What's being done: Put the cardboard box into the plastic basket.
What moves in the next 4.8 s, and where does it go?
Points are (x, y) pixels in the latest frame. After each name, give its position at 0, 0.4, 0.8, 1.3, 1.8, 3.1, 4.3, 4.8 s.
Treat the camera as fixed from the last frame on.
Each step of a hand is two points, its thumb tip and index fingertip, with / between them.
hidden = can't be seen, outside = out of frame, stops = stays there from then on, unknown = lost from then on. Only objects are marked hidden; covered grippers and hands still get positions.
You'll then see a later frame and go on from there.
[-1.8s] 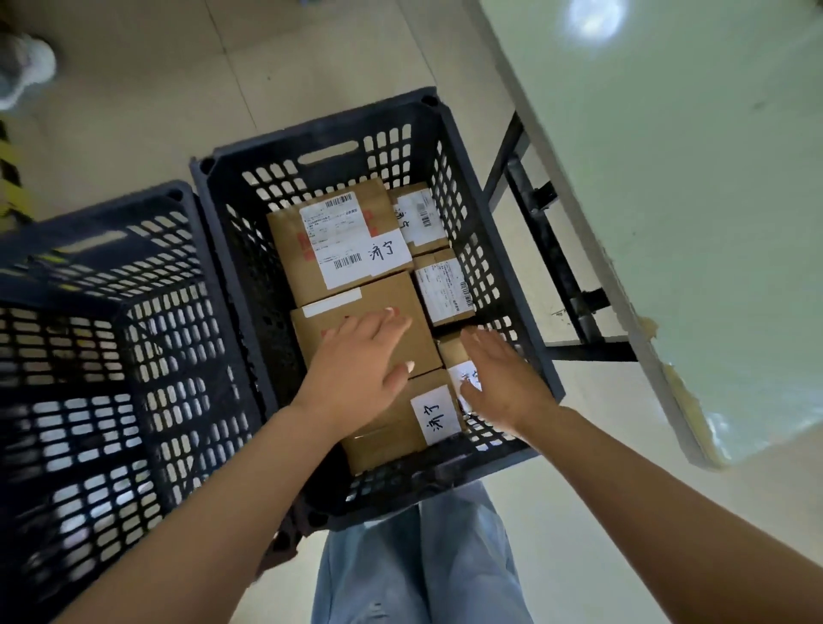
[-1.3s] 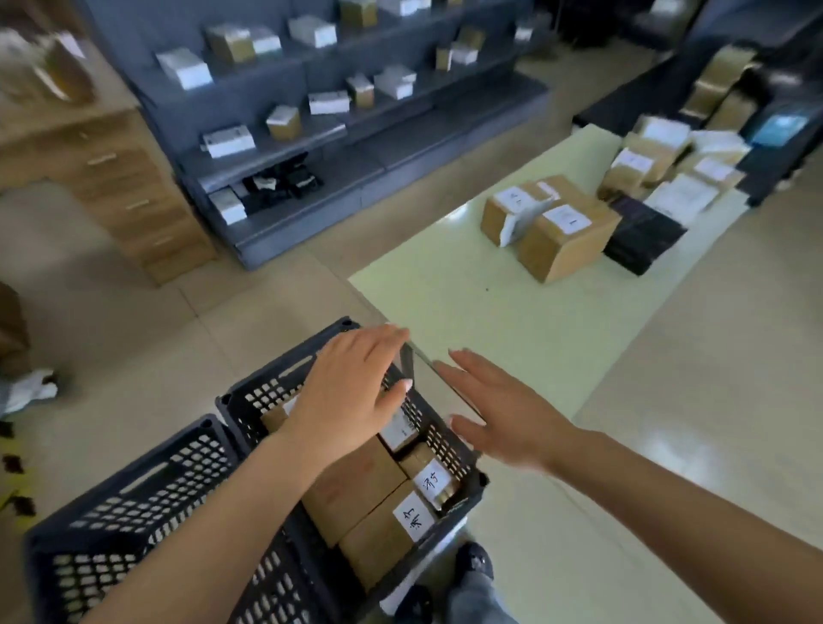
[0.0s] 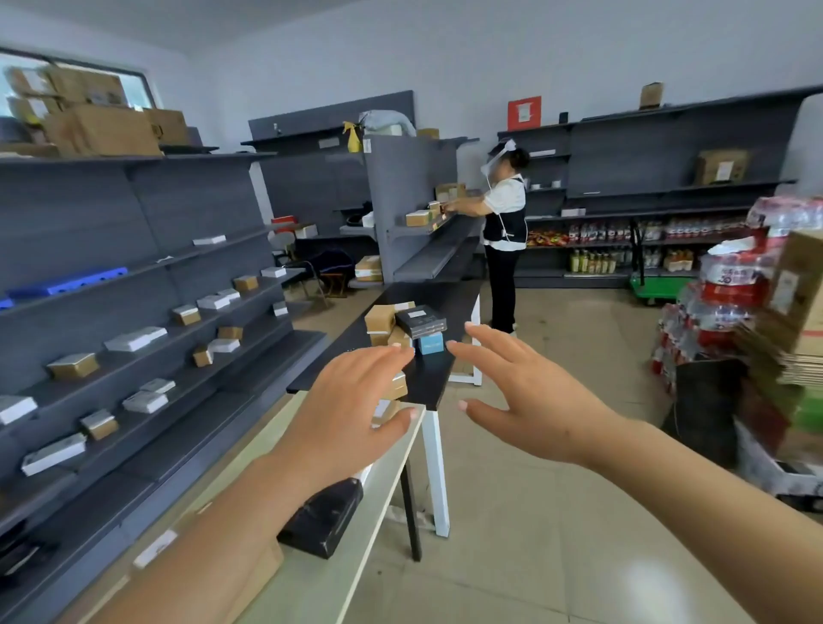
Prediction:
small cardboard box with white shipping label and handwritten tag: (381, 318) (381, 318) (381, 318) (381, 318) (381, 318) (380, 312) (384, 295) (397, 301)
left hand: (416, 408)/(414, 345) (457, 301)/(454, 267) (509, 266)/(505, 242) (502, 252)/(497, 234) (454, 252)/(447, 239) (384, 307)/(369, 304) (396, 296)/(384, 290) (403, 293)/(396, 295)
right hand: (454, 402)/(438, 337) (473, 294)/(465, 261) (517, 261)/(512, 238) (516, 242)/(508, 226) (467, 242)/(458, 229) (398, 285)/(385, 283) (398, 286)/(383, 284) (402, 292)/(385, 288)

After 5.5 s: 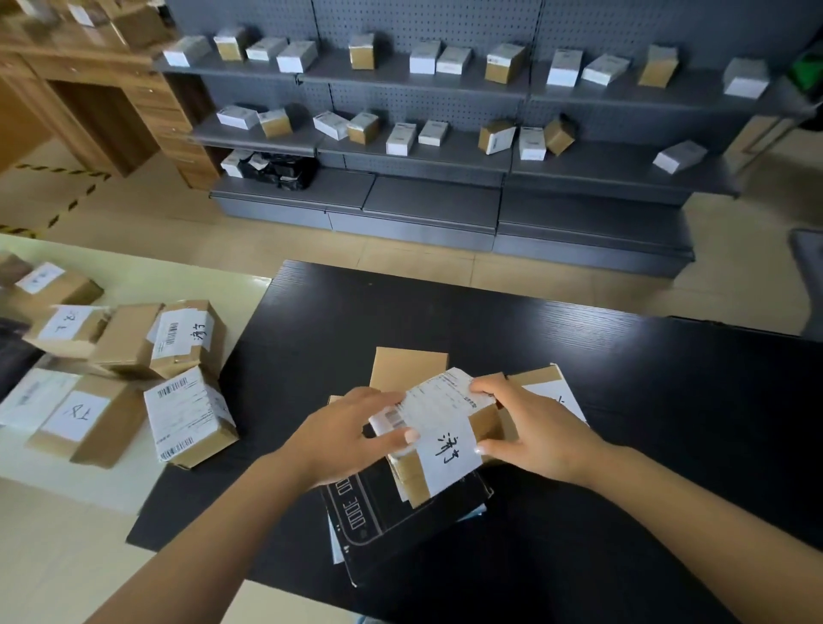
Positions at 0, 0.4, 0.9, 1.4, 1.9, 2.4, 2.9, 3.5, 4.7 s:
small cardboard box with white shipping label and handwritten tag: (437, 431) (440, 426) (412, 398) (174, 428) outside outside outside outside outside
left hand: (415, 430)/(406, 387) (434, 462)/(428, 405) (417, 470)/(384, 378) (163, 557)/outside unknown
right hand: (474, 443)/(467, 382) (477, 438)/(487, 375) (446, 418)/(463, 332) (140, 507)/(78, 378) unknown

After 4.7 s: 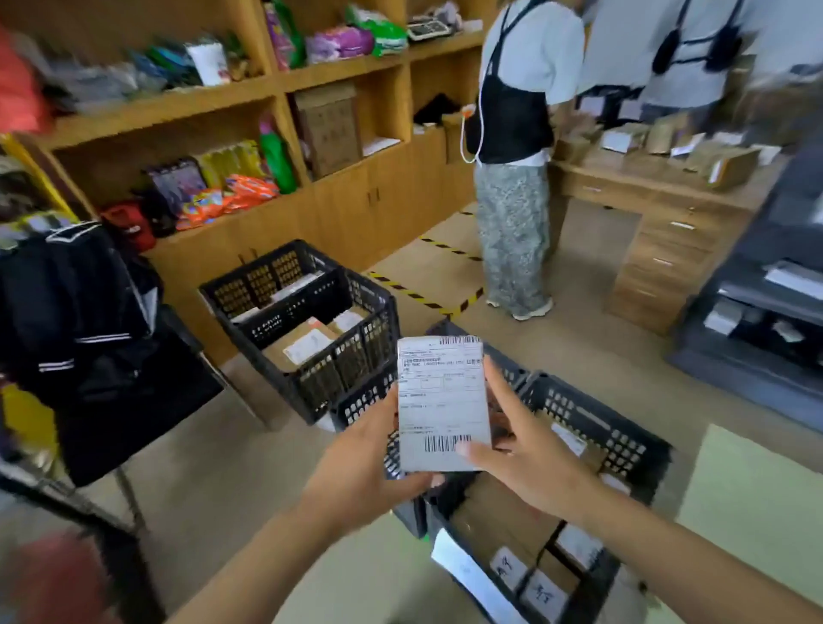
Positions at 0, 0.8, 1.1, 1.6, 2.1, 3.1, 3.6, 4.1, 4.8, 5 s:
small cardboard box with white shipping label and handwritten tag: (442, 403) (585, 388) (586, 418) (574, 437) (585, 481) (598, 479) (574, 483) (570, 486) (612, 464) (602, 463)
left hand: (441, 478)/(413, 377) (561, 430)/(581, 364) (560, 452)/(584, 398) (542, 469)/(565, 422) (536, 477)/(553, 455) (521, 498)/(534, 457) (524, 496)/(530, 460) (515, 498)/(528, 462) (541, 464)/(551, 443) (538, 470)/(546, 448)
right hand: (456, 446)/(484, 352) (577, 414)/(630, 378) (573, 435)/(618, 417) (540, 439)/(602, 435) (554, 482)/(605, 483) (570, 483)/(610, 475) (564, 493)/(606, 488) (558, 505)/(593, 480) (591, 460)/(621, 460) (575, 478)/(606, 460)

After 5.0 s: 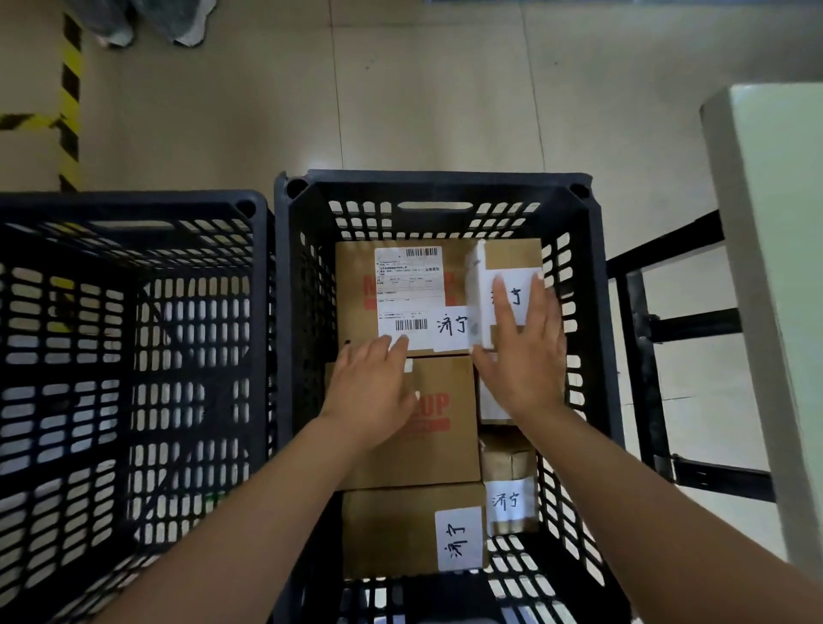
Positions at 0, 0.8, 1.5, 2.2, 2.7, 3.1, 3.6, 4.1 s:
small cardboard box with white shipping label and handwritten tag: (507, 289) (517, 287) (527, 299) (527, 299) hidden hidden hidden hidden
left hand: (420, 381)/(404, 324) (414, 391)/(398, 337) (435, 457)/(422, 395) (489, 508)/(497, 430) unknown
right hand: (474, 338)/(506, 276) (497, 338)/(517, 287) (503, 514)/(496, 452) (518, 516)/(529, 441) unknown

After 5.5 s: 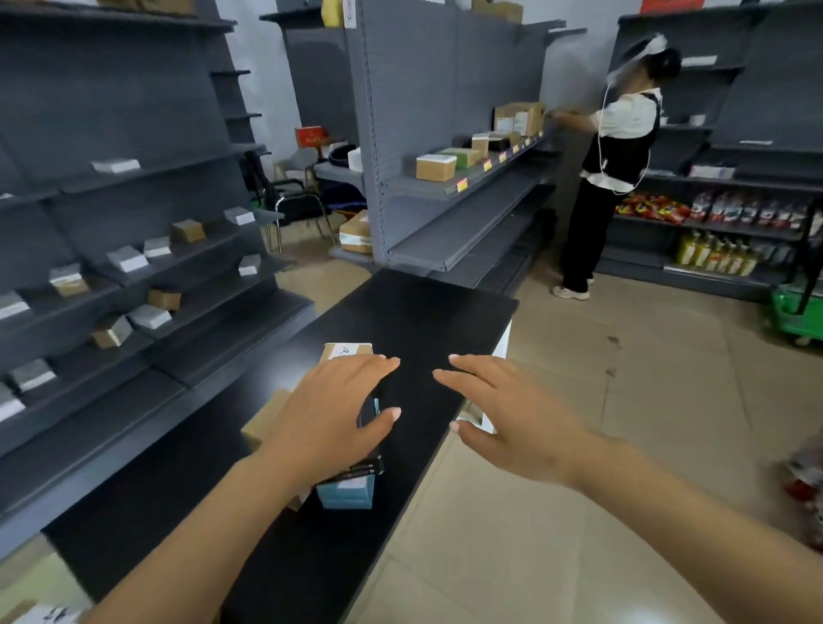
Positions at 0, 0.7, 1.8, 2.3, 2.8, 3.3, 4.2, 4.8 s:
small cardboard box with white label covering its top: outside outside outside outside outside (175, 574) outside (203, 595)
left hand: (400, 406)/(397, 350) (381, 329)/(363, 311) outside/(81, 616) outside (230, 587)/outside (212, 556)/(128, 589) outside (244, 592)/(188, 584)
right hand: (451, 421)/(431, 364) (419, 311)/(394, 290) (165, 530)/(123, 529) (186, 595)/(133, 609) (239, 572)/(192, 594) (221, 493)/(162, 500) outside (239, 506)/(189, 499)

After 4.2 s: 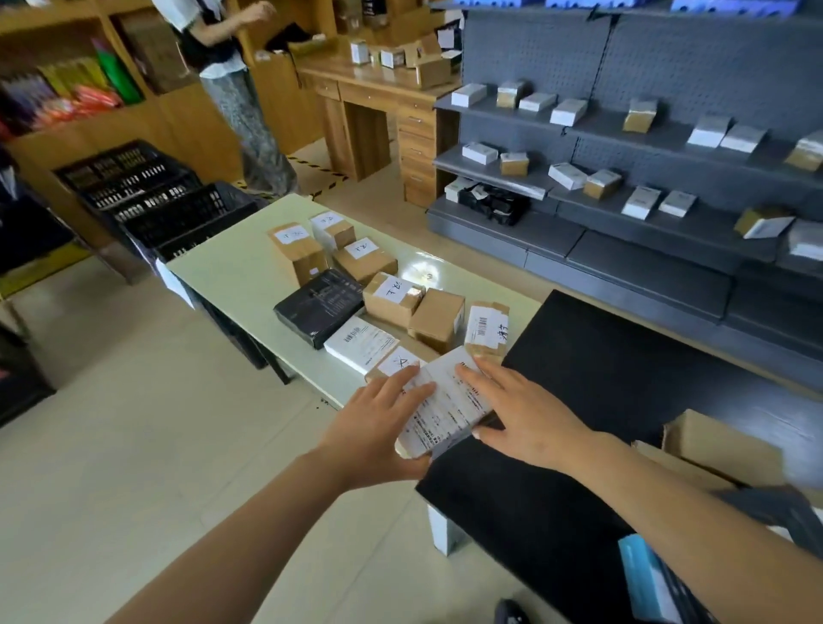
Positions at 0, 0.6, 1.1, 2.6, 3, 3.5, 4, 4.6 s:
small cardboard box with white label covering its top: (444, 403) (521, 425) (516, 425) (509, 435) (509, 435) (509, 435) hidden hidden
taped cardboard box with wraparound barcode label: (486, 331) (486, 331) (486, 331) (559, 344) (565, 359) (430, 352) (170, 425) outside
left hand: (436, 458)/(438, 378) (522, 466)/(524, 412) (522, 439)/(511, 393) (534, 369)/(562, 307) (561, 396)/(544, 305) (425, 409)/(374, 321) (126, 497)/(62, 423) outside
right hand: (470, 425)/(457, 359) (597, 443)/(592, 390) (599, 408)/(597, 363) (588, 361)/(598, 291) (599, 380)/(592, 311) (476, 386)/(458, 305) (179, 438)/(140, 372) outside

